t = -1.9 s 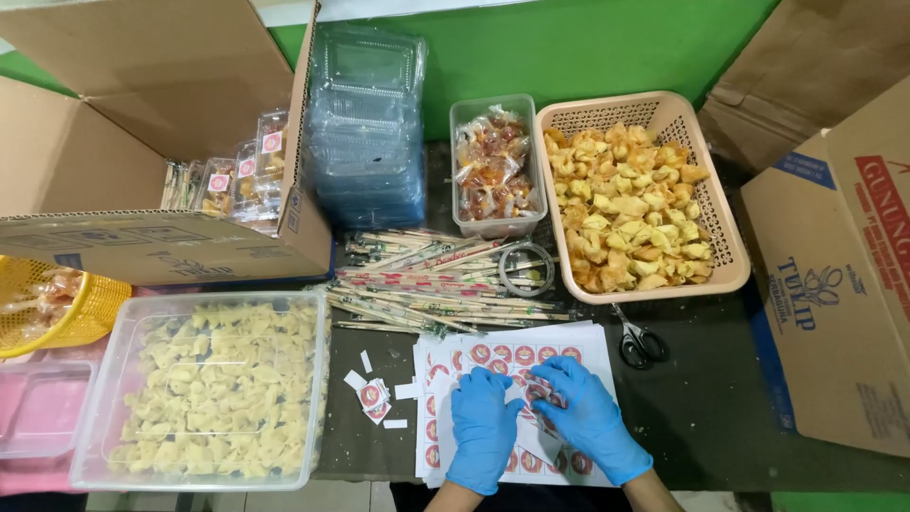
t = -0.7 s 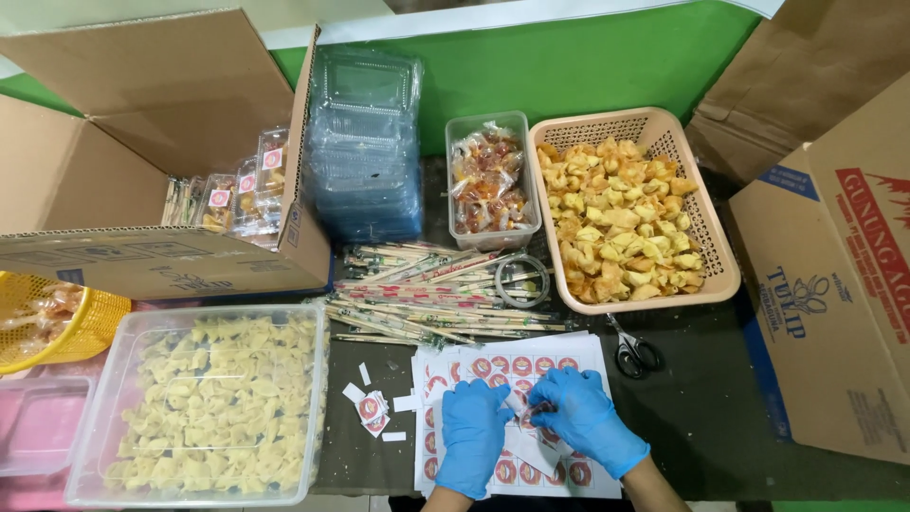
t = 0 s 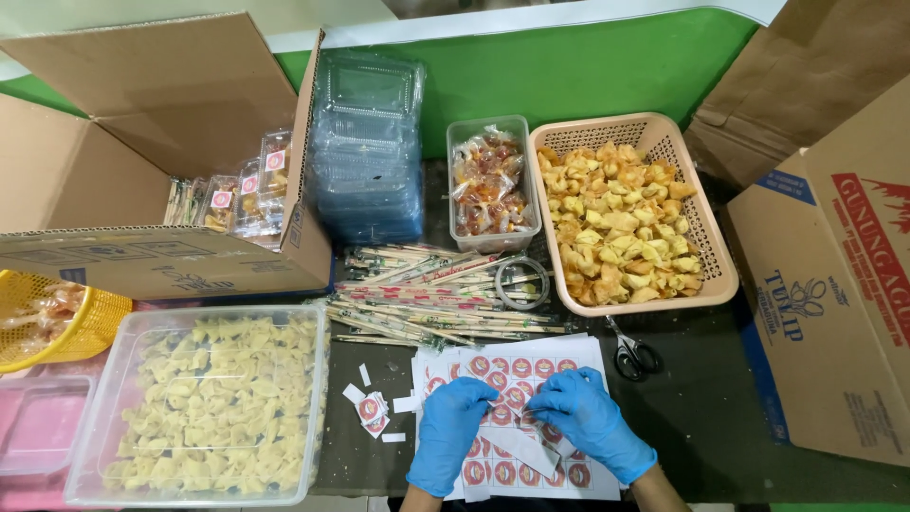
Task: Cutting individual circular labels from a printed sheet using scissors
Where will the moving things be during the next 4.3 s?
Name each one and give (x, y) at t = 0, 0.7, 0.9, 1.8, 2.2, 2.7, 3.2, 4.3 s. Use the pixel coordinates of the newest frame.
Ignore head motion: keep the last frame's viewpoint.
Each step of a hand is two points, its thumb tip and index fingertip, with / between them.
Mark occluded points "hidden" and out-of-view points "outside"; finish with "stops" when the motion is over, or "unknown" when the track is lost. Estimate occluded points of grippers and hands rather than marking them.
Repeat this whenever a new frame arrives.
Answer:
bunch of cut labels: (518, 407) (534, 383) (523, 392) (479, 405) (436, 393) (368, 396) stops
strip of round red labels: (518, 438) (518, 438) (518, 438) (518, 438) (518, 438) (518, 438) (490, 423) (477, 406)
left hand: (487, 399)/(494, 393) (496, 407)/(494, 395) (493, 418)/(503, 406) (469, 401)/(486, 399) (440, 398)/(430, 382) (367, 400)/(349, 379) (486, 445)/(436, 399) (442, 419)/(419, 387)
right hand: (535, 417)/(530, 408) (536, 381)/(539, 370) (526, 388)/(531, 375) (491, 396)/(481, 379) (497, 388)/(496, 354) (528, 426)/(540, 389) (526, 418)/(526, 402) (525, 405)/(533, 349)

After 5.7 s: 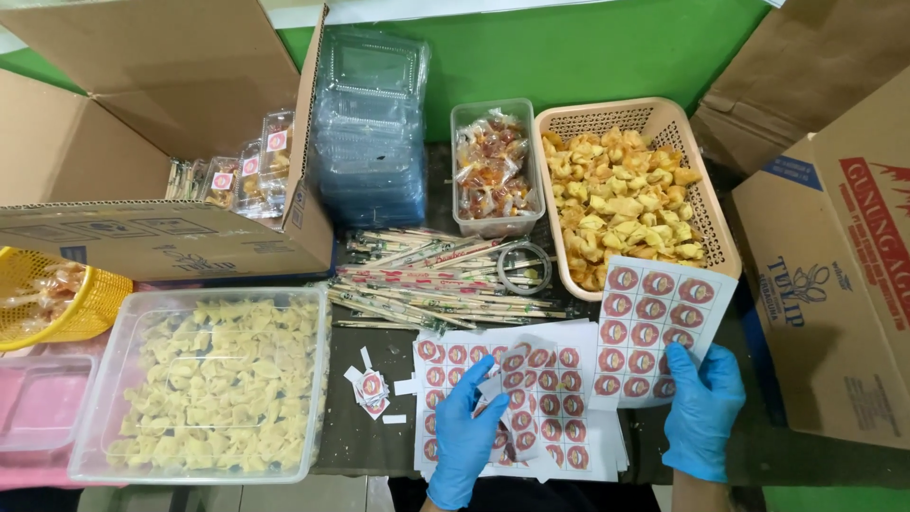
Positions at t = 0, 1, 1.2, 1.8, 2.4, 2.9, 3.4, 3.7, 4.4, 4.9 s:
black-handled scissors: (629, 336) (629, 336) (629, 336) (625, 332) (627, 332) (640, 376) (565, 431) (566, 424) stops
sheet of round red labels: (654, 330) (598, 349) (565, 348) (494, 350) (499, 346) (490, 330) (500, 307) (512, 311) stops
small cut label piece: (491, 385) (365, 379) (377, 382) hidden hidden hidden hidden hidden hidden hidden
left hand: (505, 396)/(488, 359) (371, 367)/(367, 369) (390, 378)/(367, 344) (481, 382)/(474, 351) (490, 388)/(478, 338) (491, 377)/(462, 322) (503, 364)/(464, 305) (520, 371)/(479, 309) stops
right hand: (676, 347)/(689, 339) (621, 360)/(629, 356) (590, 360)/(595, 355) (602, 351)/(609, 337) (630, 351)/(633, 340) (632, 396)/(637, 350) (561, 447)/(547, 419) (562, 431)/(553, 405) (564, 431)/(557, 409) (566, 428)/(563, 401)

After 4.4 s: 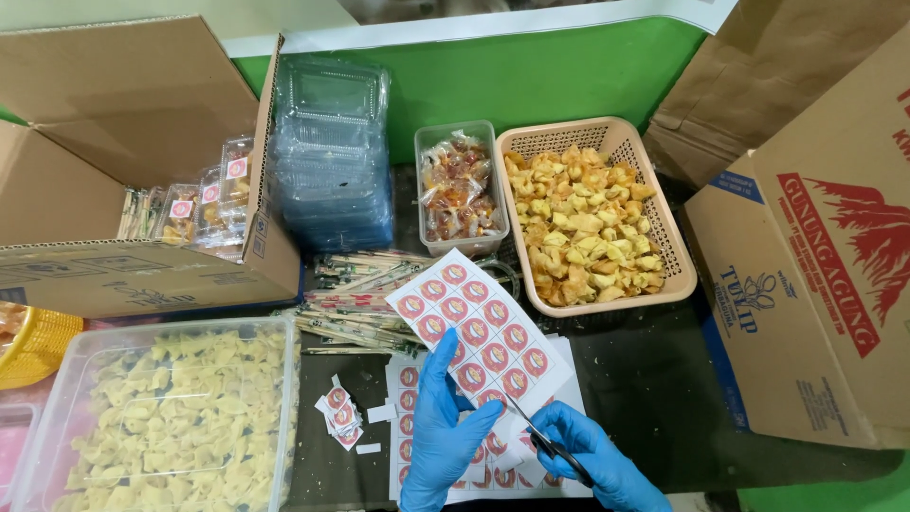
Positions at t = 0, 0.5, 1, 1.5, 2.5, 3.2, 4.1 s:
sheet of round red labels: (479, 338) (479, 335) (480, 330) (486, 332) (496, 341) (499, 343) (504, 345)
left hand: (496, 398)/(452, 335) (494, 398)/(448, 335) (494, 399)/(449, 336) (498, 400)/(453, 335) (506, 409)/(466, 340) (509, 412)/(468, 342) (518, 417)/(477, 345)
right hand: (538, 451)/(531, 428) (541, 447)/(536, 419) (541, 457)/(548, 431) (539, 456)/(547, 434) (549, 443)/(549, 421) (549, 440)/(548, 419) (560, 430)/(552, 418)

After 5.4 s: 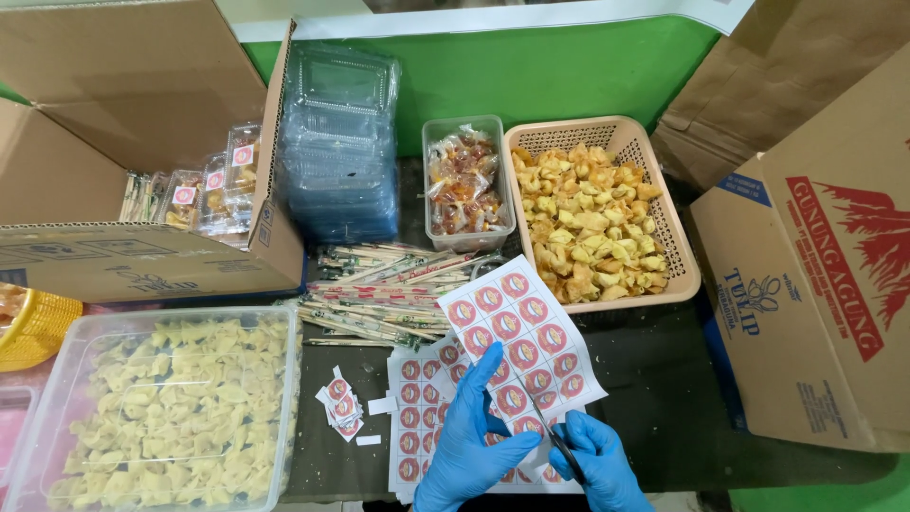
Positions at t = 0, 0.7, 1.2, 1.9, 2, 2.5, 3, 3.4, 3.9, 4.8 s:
left hand: (534, 426)/(498, 350) (545, 434)/(507, 355) (551, 441)/(515, 361) (516, 404)/(479, 337) (517, 405)/(476, 337) (519, 411)/(478, 340) (524, 414)/(483, 341) (525, 413)/(483, 341) (519, 409)/(484, 342) (505, 389)/(479, 347)
right hand: (569, 422)/(553, 418) (569, 422)/(558, 411) (566, 428)/(559, 409) (564, 428)/(554, 414) (567, 425)/(555, 414) (566, 427)/(554, 417) (565, 430)/(555, 415) (568, 427)/(556, 414) (564, 425)/(566, 440) (565, 436)/(558, 415)

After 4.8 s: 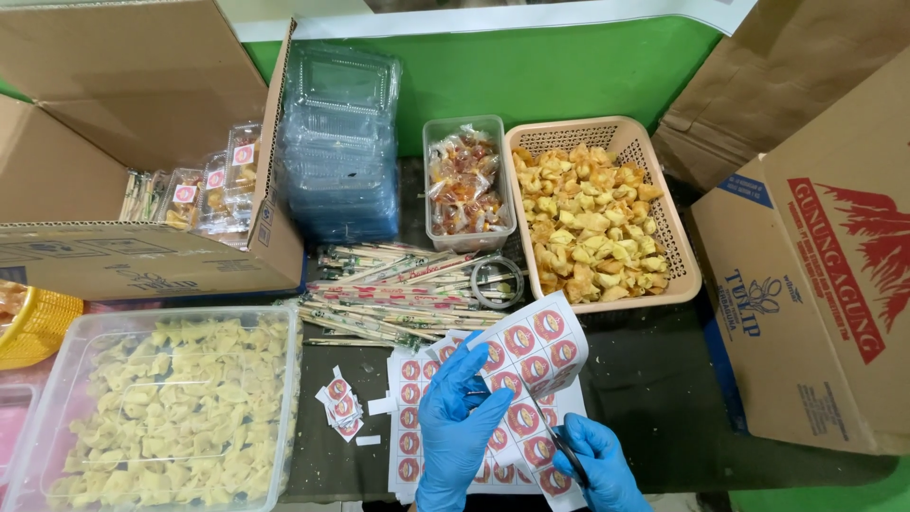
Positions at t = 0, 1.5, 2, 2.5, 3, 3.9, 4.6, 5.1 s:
black-handled scissors: (556, 438) (554, 437) (554, 436) (556, 431) (555, 429) (553, 427) (550, 425) (529, 418)
left hand: (506, 390)/(480, 348) (514, 399)/(488, 352) (518, 403)/(492, 356) (522, 409)/(498, 361) (522, 412)/(498, 363) (529, 419)/(504, 371) (528, 425)/(506, 377) (507, 422)/(488, 375)
right hand: (566, 437)/(558, 416) (556, 440)/(550, 423) (570, 420)/(550, 420) (568, 422)/(552, 424) (565, 424)/(549, 420) (561, 423)/(549, 419) (561, 424)/(548, 410) (543, 411)/(524, 411)

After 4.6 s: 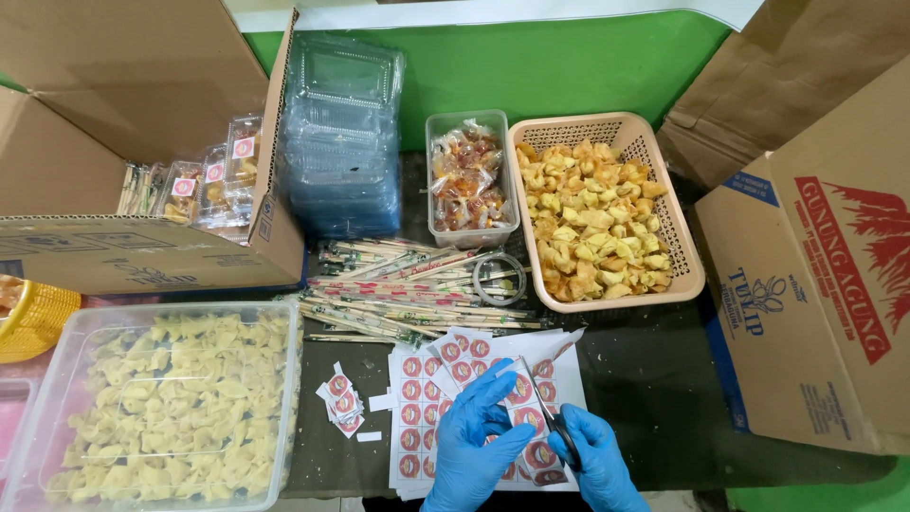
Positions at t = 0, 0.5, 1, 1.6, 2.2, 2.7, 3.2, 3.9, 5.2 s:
black-handled scissors: (552, 422) (530, 416) (510, 406) (549, 384) (548, 389) (554, 388) (573, 389) (566, 389) (561, 442)
sheet of round red labels: (547, 354) (532, 355) (482, 351) (494, 377) (494, 376) (500, 379) (506, 383) (511, 386) (458, 329)
narrow strip of round red labels: hidden hidden (480, 412) (454, 422) (466, 447) stops
left hand: (531, 424)/(509, 375) (510, 420)/(490, 373) (481, 417)/(463, 372) (446, 392)/(428, 358) (456, 349)/(432, 331) (447, 346)/(439, 328) (453, 346)/(455, 329) (467, 335)/(470, 332) (475, 383)/(422, 312)
right hand: (562, 421)/(549, 407) (545, 409)/(525, 408) (525, 401)/(508, 401) (552, 389)/(559, 412) (549, 397)/(557, 418) (549, 396)/(562, 412) (548, 403)/(563, 367) (535, 400)/(551, 371) (543, 445)/(540, 426)

